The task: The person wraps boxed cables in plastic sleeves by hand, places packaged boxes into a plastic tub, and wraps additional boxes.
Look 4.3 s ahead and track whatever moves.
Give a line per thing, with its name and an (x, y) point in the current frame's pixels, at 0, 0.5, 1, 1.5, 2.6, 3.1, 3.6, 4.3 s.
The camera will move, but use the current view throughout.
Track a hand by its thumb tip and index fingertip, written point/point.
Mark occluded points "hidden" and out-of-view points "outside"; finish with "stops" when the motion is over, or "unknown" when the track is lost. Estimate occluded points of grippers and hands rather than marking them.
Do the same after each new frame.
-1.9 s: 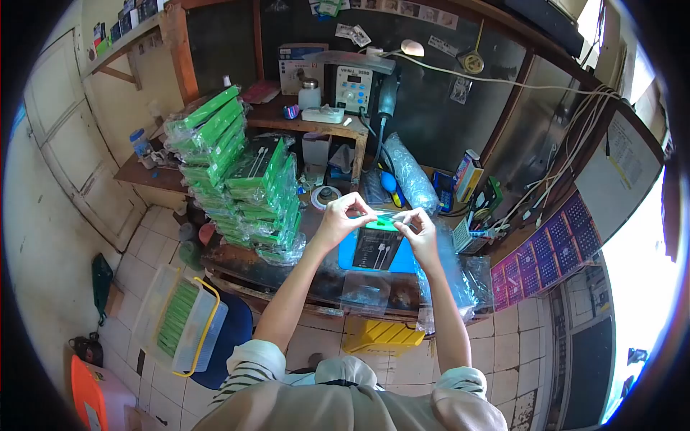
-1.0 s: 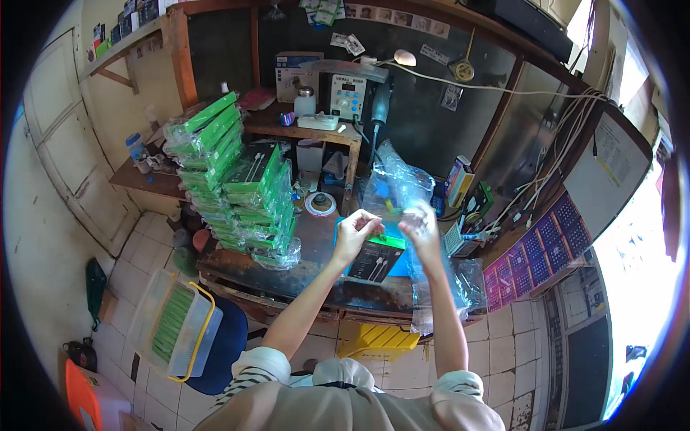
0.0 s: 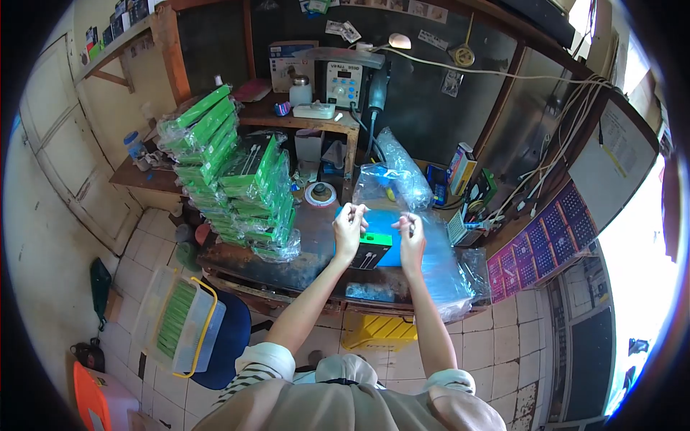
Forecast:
green and black cable box: (371, 250) (371, 250) (371, 250) (361, 244) (321, 250) (132, 315) (117, 335) (158, 337)
clear plastic sleeve: (379, 196) (370, 213) (361, 235) (360, 249) (323, 250) (167, 295) (147, 328) (182, 341)
left hand: (363, 205)/(365, 212) (352, 219)/(348, 226) (342, 216)/(330, 205) (356, 257)/(348, 231) (316, 272)/(305, 273) (178, 322)/(171, 316) (133, 343)/(127, 336) (185, 353)/(182, 350)
right hand: (405, 215)/(402, 219) (393, 220)/(393, 232) (379, 226)/(382, 234) (369, 222)/(370, 205) (342, 256)/(342, 264) (190, 312)/(193, 301) (163, 316)/(157, 307) (187, 333)/(181, 329)

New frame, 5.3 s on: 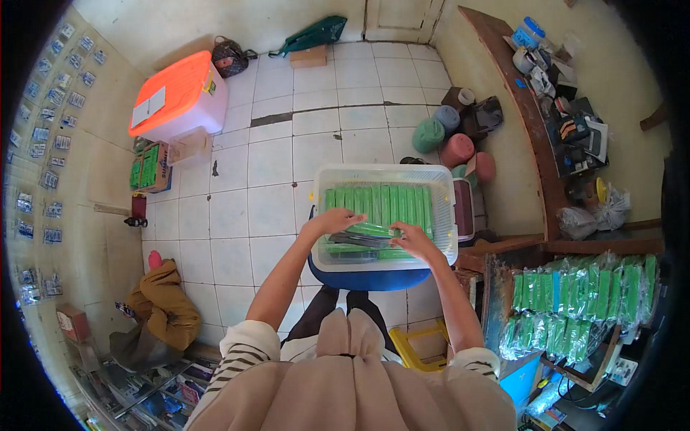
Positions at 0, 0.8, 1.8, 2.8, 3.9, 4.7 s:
green and black cable box: (364, 234) (359, 248) (362, 248) (352, 252) (354, 184) (355, 183)
clear plastic sleeve: (364, 234) (359, 248) (362, 248) (352, 252) (354, 185) (355, 183)
left hand: (367, 219)/(352, 225) (366, 242)/(352, 232) (356, 266)/(346, 244) (362, 243)/(355, 236) (345, 200)/(332, 184) (345, 191)/(327, 187)
right hand: (389, 243)/(389, 231) (384, 257)/(379, 243) (382, 256)/(380, 246) (372, 262)/(367, 249) (367, 196)/(376, 180) (383, 198)/(391, 184)

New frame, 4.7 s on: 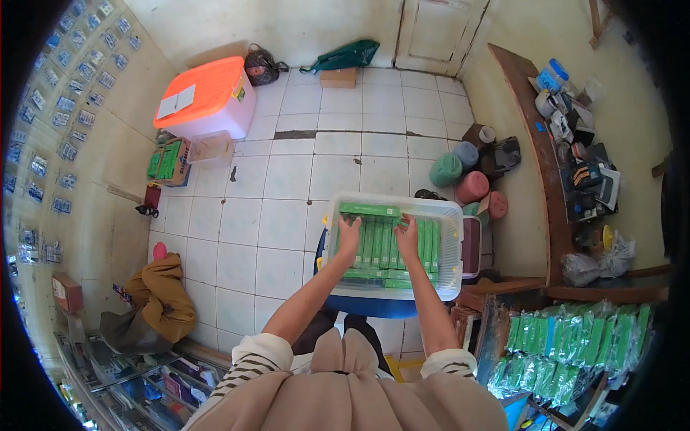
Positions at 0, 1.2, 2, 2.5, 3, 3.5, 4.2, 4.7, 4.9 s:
green and black cable box: hidden (583, 397) (568, 425) outside outside outside outside (483, 430) (483, 430)
crinkled clear plastic wrapper: hidden (583, 397) outside outside outside outside hidden hidden outside
left hand: (359, 218)/(342, 211) (551, 397)/(568, 378) (547, 427)/(559, 411) outside/(538, 407) (501, 426)/(513, 405) (489, 410)/(498, 393) outside/(511, 429) outside outside
right hand: (394, 228)/(404, 216) outside/(539, 426) outside outside outside outside unknown

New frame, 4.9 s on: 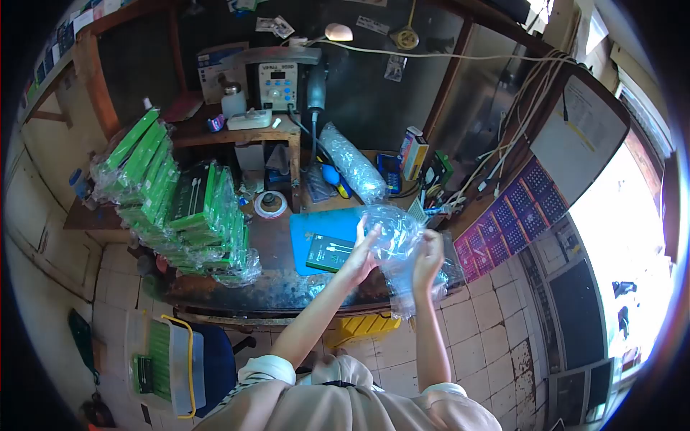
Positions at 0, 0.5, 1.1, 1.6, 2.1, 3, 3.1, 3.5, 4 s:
crinkled clear plastic wrapper: (394, 235) (366, 249) (390, 206) (373, 199) (372, 189) (369, 189) hidden hidden hidden
left hand: (374, 226)/(369, 218) (353, 244)/(358, 231) (372, 205)/(366, 194) (364, 206)/(362, 204) (362, 197)/(359, 192) (362, 202)/(358, 200) (368, 203)/(363, 198) (382, 238)/(380, 227) (398, 281)/(400, 259)
right hand: (424, 244)/(424, 234) (369, 262)/(386, 231) (393, 214)/(391, 205) (364, 204)/(361, 202) (366, 198)/(364, 190) (363, 203)/(360, 185) (372, 210)/(368, 193) (423, 252)/(424, 241) (407, 272)/(409, 269)

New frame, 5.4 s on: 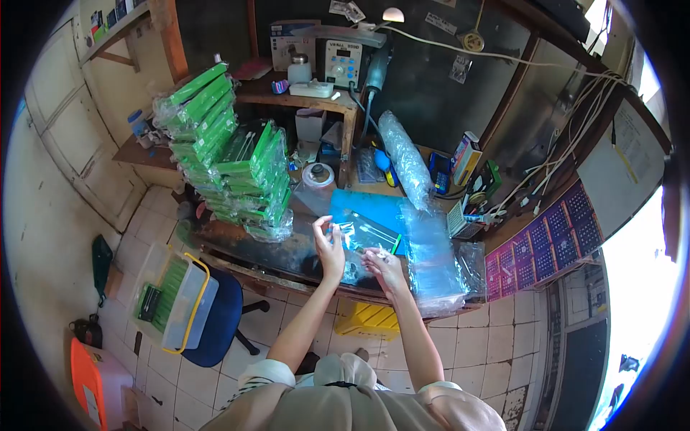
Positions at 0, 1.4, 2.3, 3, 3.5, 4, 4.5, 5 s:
green and black cable box: (372, 236) (372, 236) (372, 236) (368, 237) (393, 223) (353, 213) (359, 238) (358, 265)
clear plastic sleeve: (336, 221) (313, 217) (315, 229) (317, 220) (319, 210) (313, 215) (314, 220) (321, 215)
left hand: (338, 226)/(326, 215) (340, 261)/(327, 233) (306, 251)/(303, 237) (327, 235)/(318, 238) (335, 221)/(326, 227) (314, 221)/(309, 224) (327, 246)/(326, 241) (333, 237)/(328, 234)
right hand: (371, 251)/(365, 250) (348, 244)/(350, 241) (352, 256)/(356, 253) (375, 264)/(395, 226) (393, 227)/(414, 190) (341, 232)/(352, 189) (346, 260)/(351, 215) (341, 288)/(352, 248)

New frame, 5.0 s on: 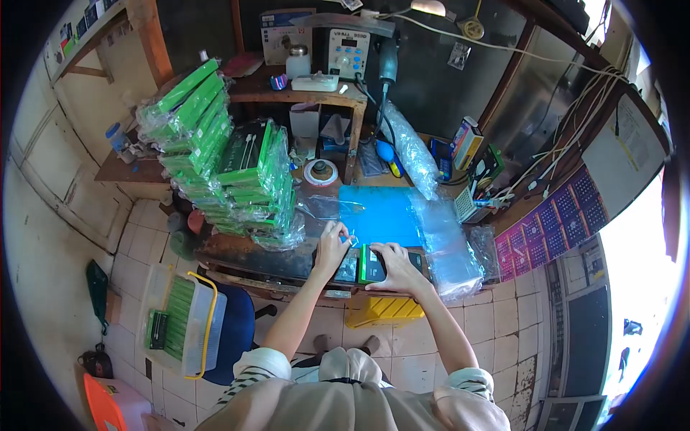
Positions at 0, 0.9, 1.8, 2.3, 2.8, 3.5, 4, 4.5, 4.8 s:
green and black cable box: (386, 265) (403, 256) (414, 254) stops
clear plastic sleeve: (334, 215) (336, 224) (335, 219) (341, 219) (343, 220) (362, 227) (358, 232) (354, 228) (365, 240)
left hand: (350, 238)/(345, 235) (353, 247)/(349, 244) (358, 241)/(354, 239) (349, 239)/(348, 235) (351, 245)/(353, 236) (353, 233)/(360, 228) (368, 214)/(354, 217) (357, 186)/(349, 189) (354, 205)/(350, 208)
right hand: (369, 290)/(374, 248) (378, 270)/(380, 231) (366, 238)/(368, 232) (381, 232)/(379, 230) (378, 231)/(381, 228) (390, 220)/(391, 209) (386, 220)/(383, 200) (383, 209)/(385, 197) (383, 213)/(382, 199)

